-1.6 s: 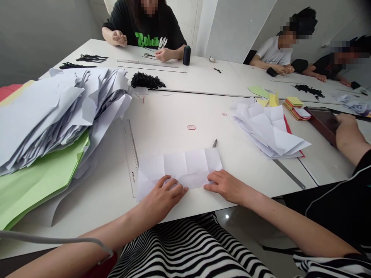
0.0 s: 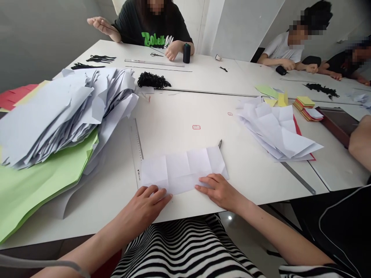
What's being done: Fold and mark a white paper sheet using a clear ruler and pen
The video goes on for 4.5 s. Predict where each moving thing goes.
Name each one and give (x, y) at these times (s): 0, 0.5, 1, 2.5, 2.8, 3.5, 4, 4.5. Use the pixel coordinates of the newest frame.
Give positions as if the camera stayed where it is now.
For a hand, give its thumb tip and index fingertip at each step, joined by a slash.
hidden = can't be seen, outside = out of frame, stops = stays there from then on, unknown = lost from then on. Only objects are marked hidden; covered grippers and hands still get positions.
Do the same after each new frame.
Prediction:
creased white paper sheet: (184, 170) (187, 168) (180, 169) (181, 180) (182, 191) (185, 182) (184, 164) (183, 164)
left hand: (160, 204)/(173, 198) (129, 207)/(135, 196) (150, 168)/(150, 144) (133, 197)/(147, 183) (134, 193)/(156, 185) (148, 191)/(152, 167) (150, 176)/(146, 158) (158, 187)/(181, 184)
right hand: (208, 190)/(196, 188) (202, 193)/(189, 187) (217, 168)/(219, 151) (223, 183)/(212, 178) (226, 186)/(214, 180) (225, 190)/(218, 180) (221, 175)/(225, 162) (214, 180)/(197, 182)

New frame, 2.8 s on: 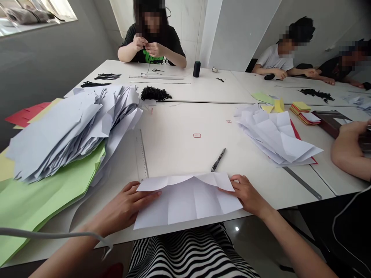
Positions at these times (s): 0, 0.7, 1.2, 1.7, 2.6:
creased white paper sheet: (187, 200) (189, 191) (187, 173) stops
left hand: (140, 204)/(161, 194) (153, 200)/(156, 177) (155, 186)/(150, 168) (163, 196)/(185, 193) (176, 197)/(192, 191)
right hand: (230, 193)/(218, 188) (229, 198)/(222, 187) (224, 182)/(227, 169) (218, 188)/(201, 190) (203, 190)/(193, 192)

